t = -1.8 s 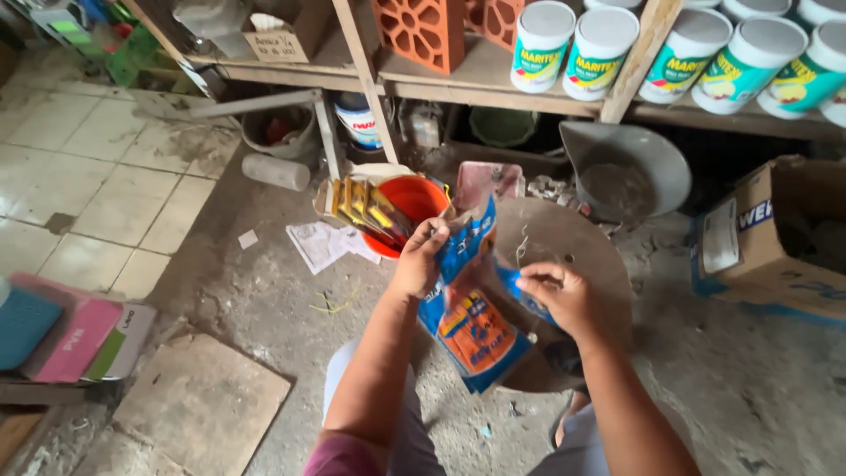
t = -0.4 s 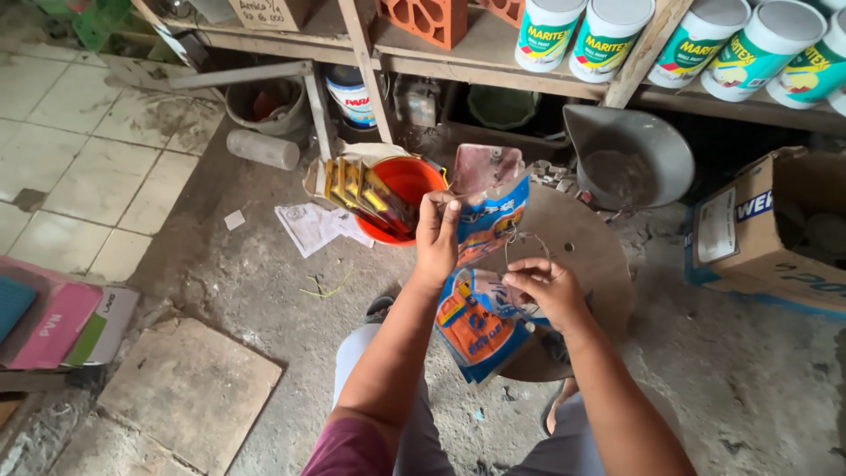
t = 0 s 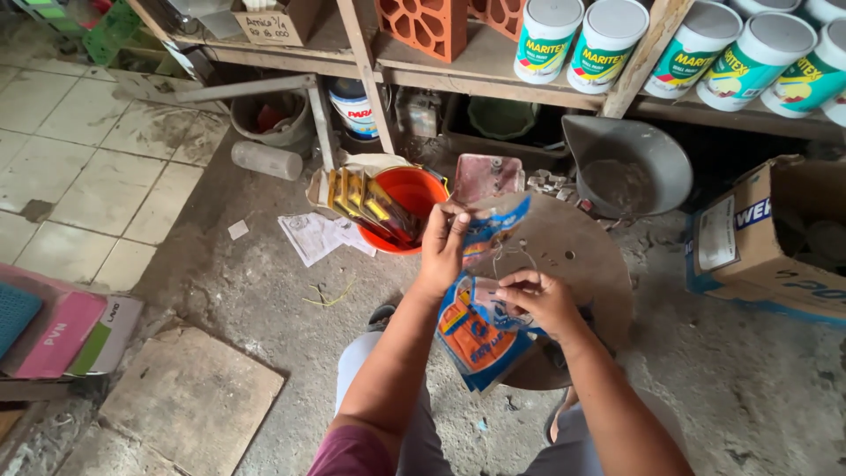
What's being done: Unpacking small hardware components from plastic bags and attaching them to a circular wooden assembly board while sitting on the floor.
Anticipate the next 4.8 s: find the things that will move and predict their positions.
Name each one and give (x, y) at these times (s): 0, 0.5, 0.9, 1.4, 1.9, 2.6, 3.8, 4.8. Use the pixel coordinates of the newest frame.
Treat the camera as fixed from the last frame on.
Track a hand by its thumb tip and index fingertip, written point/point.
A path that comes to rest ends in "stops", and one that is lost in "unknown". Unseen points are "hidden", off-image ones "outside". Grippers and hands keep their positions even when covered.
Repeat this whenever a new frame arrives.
thin twisted metal wire: (516, 247) (520, 247) (511, 241) (524, 239) (575, 233) (555, 246) (508, 259) (579, 230)
bunch of blue and orange packets: (502, 305) (510, 308) (504, 306) (515, 300) (534, 291) (537, 298) (516, 312) (544, 318)
blue and orange plastic packet: (490, 227) (495, 261) (493, 265) (489, 278) (508, 279) (527, 281) (493, 289) (519, 296)
blue and orange plastic packet: (476, 335) (476, 335) (476, 335) (476, 335) (470, 326) (453, 273) (471, 271) (519, 271)
blue and orange plastic packet: hidden hidden hidden hidden hidden (474, 335) (474, 335) (439, 275)
left hand: (469, 214)/(469, 216) (487, 224)/(495, 240) (497, 241)/(501, 232) (487, 236)/(492, 220) (436, 290)/(422, 279) (454, 240)/(447, 239) (482, 229)/(480, 243) (427, 245)/(422, 240)
right hand: (499, 295)/(504, 283) (503, 290)/(511, 280) (500, 290)/(510, 282) (520, 281)/(538, 277) (553, 271)/(566, 257) (548, 282)/(553, 269) (515, 290)/(520, 281) (567, 293)/(581, 287)

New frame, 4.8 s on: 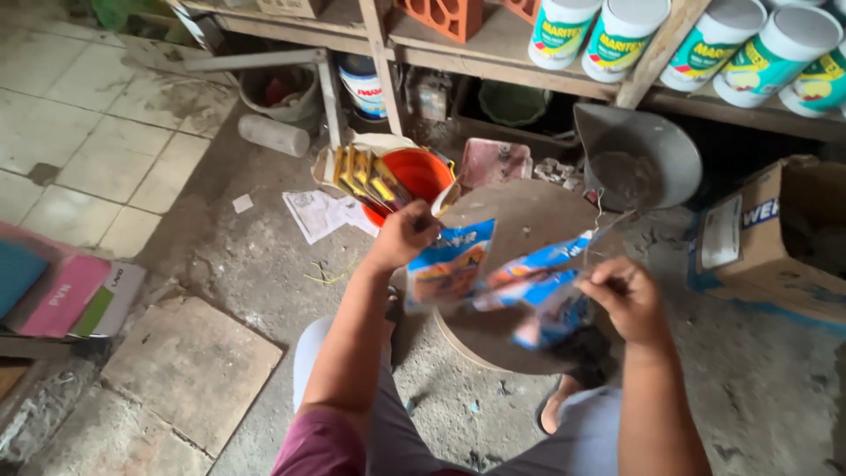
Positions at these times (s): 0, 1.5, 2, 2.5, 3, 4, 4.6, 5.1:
thin twisted metal wire: (595, 227) (511, 256) (516, 268) (508, 263) (503, 253) (583, 288) (588, 323) (548, 316)
bunch of blue and orange packets: (553, 315) (532, 361) (529, 362) (526, 359) (526, 353) (522, 384) (510, 446) (494, 420)
blue and orange plastic packet: (529, 291) (480, 328) (485, 336) (480, 317) (487, 310) hidden hidden hidden
blue and orange plastic packet: (531, 266) (472, 298) hidden hidden hidden hidden hidden hidden
blue and orange plastic packet: (448, 264) (470, 261) (470, 275) (477, 282) (493, 270) hidden hidden hidden
left hand: (437, 233)/(433, 228) (475, 234)/(484, 237) (469, 237)/(476, 247) (484, 230)/(483, 197) (498, 237)/(506, 237) (589, 297)/(597, 284) (556, 342)/(556, 324) (520, 341)/(518, 347)
right hand: (578, 290)/(592, 285) (508, 320)/(515, 308) (503, 319)/(509, 304) (508, 303)/(514, 295) (510, 295)/(517, 288) (608, 299)/(594, 296) (553, 342)/(545, 349) (559, 338)/(556, 327)

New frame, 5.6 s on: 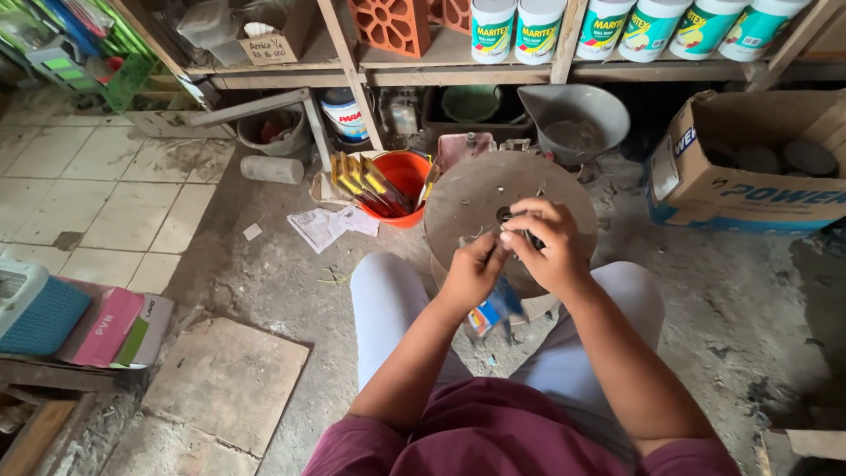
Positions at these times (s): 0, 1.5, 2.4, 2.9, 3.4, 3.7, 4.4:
thin twisted metal wire: (501, 238) (514, 273) (506, 274) (520, 291) (513, 278) (513, 283) (522, 304)
bunch of blue and orange packets: (493, 308) (482, 344) (487, 344) (492, 352) (488, 351) (491, 353) (490, 362)
left hand: (508, 249)/(507, 251) (516, 296)/(520, 301) (520, 291)/(511, 309) (527, 300)/(515, 319) (524, 293)/(519, 309) (520, 292)/(517, 307) (535, 319)/(525, 333)
right hand: (502, 232)/(504, 228) (519, 282)/(513, 271) (513, 279)/(531, 234) (528, 296)/(518, 276) (515, 273)/(521, 276) (537, 280)/(525, 248) (529, 301)/(528, 291)

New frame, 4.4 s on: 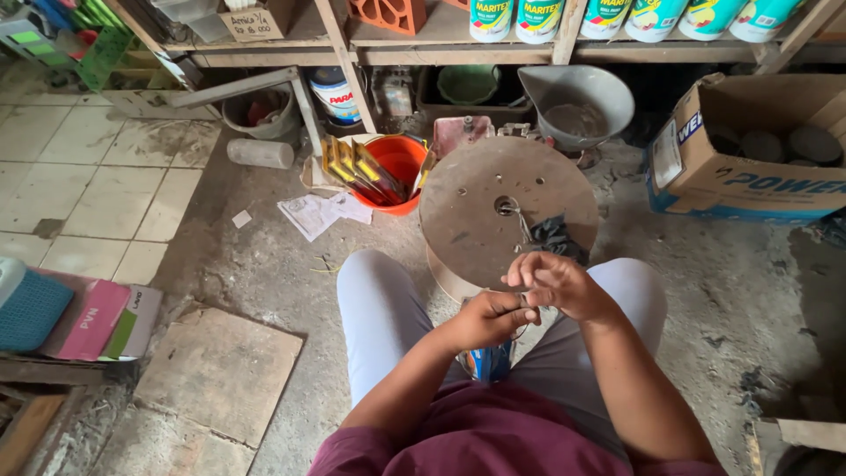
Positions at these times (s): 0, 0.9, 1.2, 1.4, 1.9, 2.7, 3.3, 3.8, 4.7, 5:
thin twisted metal wire: (521, 299) (527, 295) (529, 296) (524, 288) (513, 266) (521, 277) (526, 276) (524, 269) (528, 277) (523, 267)
left hand: (534, 315)/(524, 330) (532, 305)/(528, 323) (532, 308)/(526, 327) (528, 302)/(523, 324) (510, 286)/(510, 298) (522, 289)/(506, 317) (525, 292)/(522, 313) (521, 284)/(520, 305) (522, 302)/(516, 329) (518, 290)/(512, 315)
right hand: (529, 296)/(528, 284) (546, 274)/(514, 244) (539, 299)/(521, 279) (528, 291)/(527, 254) (509, 256)/(514, 254) (528, 265)/(510, 256) (519, 264)/(525, 251) (520, 254)/(517, 244) (534, 269)/(527, 252) (529, 260)/(531, 216)

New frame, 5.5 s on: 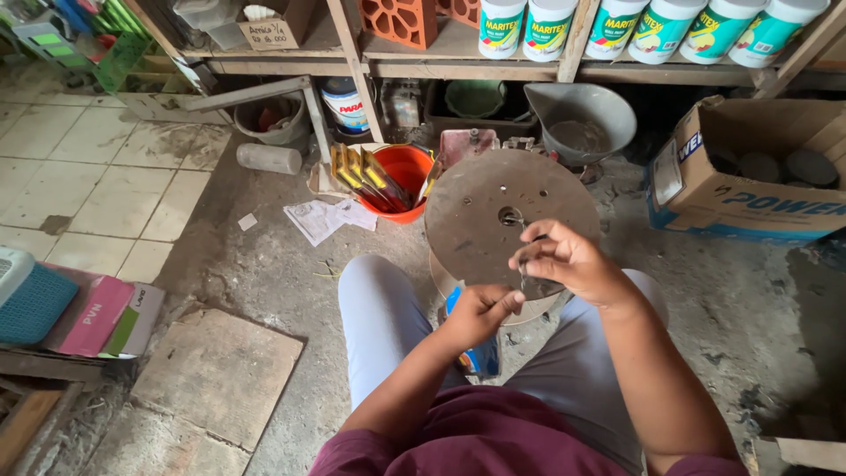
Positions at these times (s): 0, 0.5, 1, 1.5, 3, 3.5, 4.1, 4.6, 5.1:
thin twisted metal wire: (522, 276) (518, 278) (512, 265) (511, 273) (521, 279) (519, 272) (513, 262) (513, 261) (520, 268)
left hand: (518, 294)/(516, 316) (518, 294)/(504, 325) (510, 285)/(510, 305) (509, 290)/(506, 317) (517, 296)/(516, 319) (519, 292)/(511, 309) (515, 279)/(512, 293) (516, 275)/(512, 296) (519, 288)/(513, 314)
right hand: (526, 268)/(530, 238) (522, 272)/(517, 259) (510, 256)/(513, 250) (525, 252)/(508, 237) (530, 264)/(517, 253) (518, 256)/(516, 249) (512, 240)/(512, 236) (509, 237)/(502, 232) (528, 243)/(512, 259)

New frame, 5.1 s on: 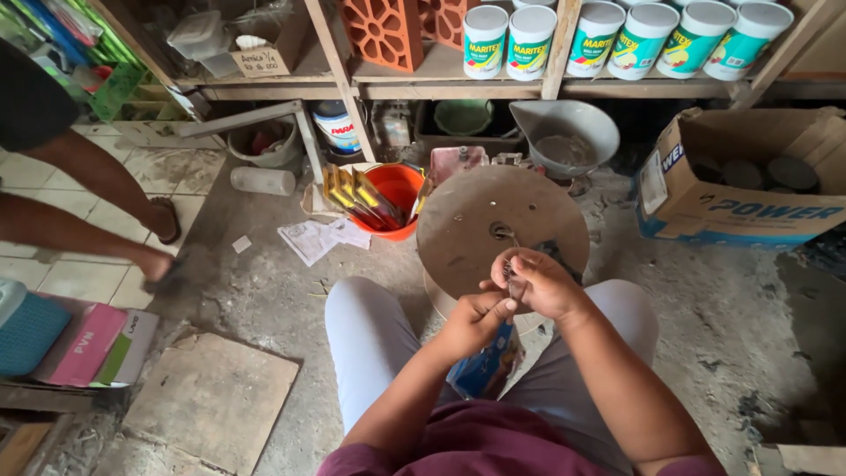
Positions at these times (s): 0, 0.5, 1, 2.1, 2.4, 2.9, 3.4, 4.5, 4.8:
thin twisted metal wire: (510, 280) (509, 281) (484, 253) (502, 211) (500, 208) (497, 229) (497, 232) (501, 230) (506, 233)
bunch of blue and orange packets: (484, 365) (478, 375) (478, 338) (491, 295) (496, 302) (489, 314) (489, 321) (484, 330) (483, 325)
left hand: (510, 300)/(505, 326) (511, 300)/(505, 320) (491, 257)/(494, 256) (488, 259)/(490, 250) (495, 245)/(493, 227) (485, 207)/(475, 190) (483, 209)/(478, 194) (501, 220)/(488, 193) (496, 224)/(483, 201)
right hand: (517, 255)/(502, 271) (500, 255)/(498, 257) (501, 291)/(495, 274) (520, 247)/(514, 243) (515, 249)/(510, 247) (511, 262)/(508, 260) (509, 268)/(506, 265) (515, 268)/(513, 268) (513, 269)/(511, 272)

